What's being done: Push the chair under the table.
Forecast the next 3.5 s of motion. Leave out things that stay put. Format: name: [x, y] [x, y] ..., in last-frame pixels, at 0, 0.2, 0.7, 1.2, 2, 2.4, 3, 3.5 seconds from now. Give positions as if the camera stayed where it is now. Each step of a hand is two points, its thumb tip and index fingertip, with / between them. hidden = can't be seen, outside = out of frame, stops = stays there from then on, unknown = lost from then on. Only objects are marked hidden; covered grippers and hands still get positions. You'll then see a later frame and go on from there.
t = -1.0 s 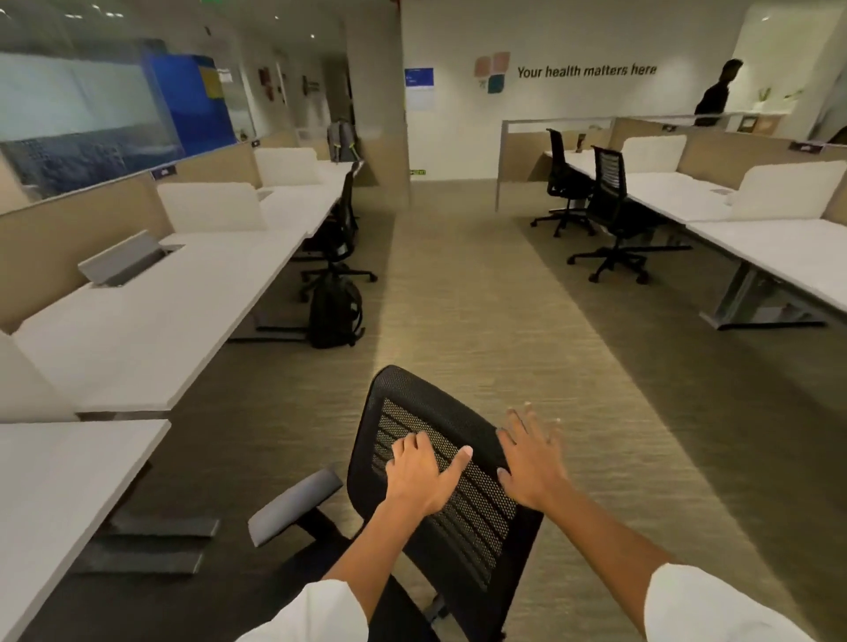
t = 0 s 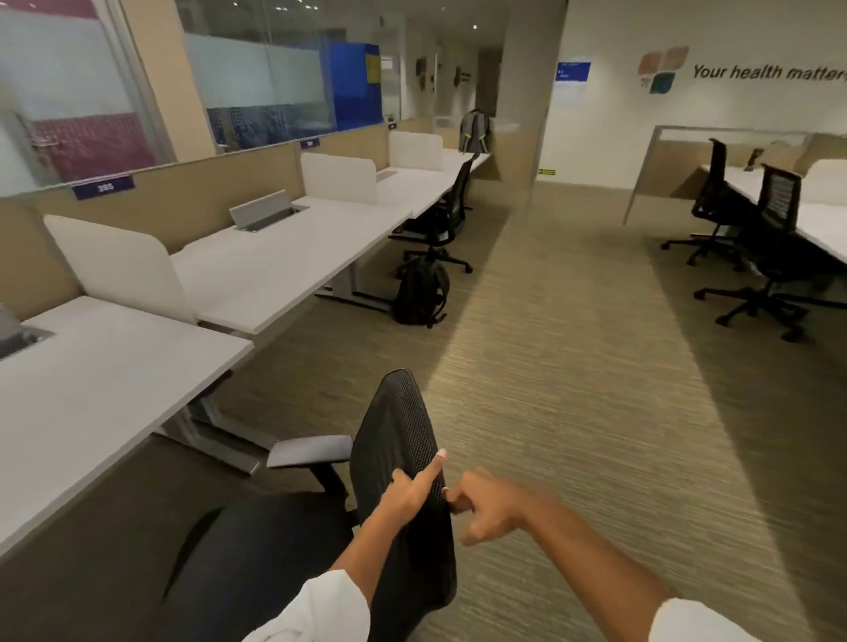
black mesh-back office chair: [351, 536] [331, 545] [311, 566] [250, 592] [58, 623] outside outside outside
left hand: [447, 451]/[395, 474] [449, 499]/[377, 491] [397, 571]/[350, 530] outside/[249, 580] outside outside outside outside
right hand: [463, 538]/[473, 521] [466, 484]/[454, 474] [397, 477]/[369, 469] [315, 542]/[296, 504] [86, 564]/[113, 532] outside/[37, 521] outside/[26, 497] outside

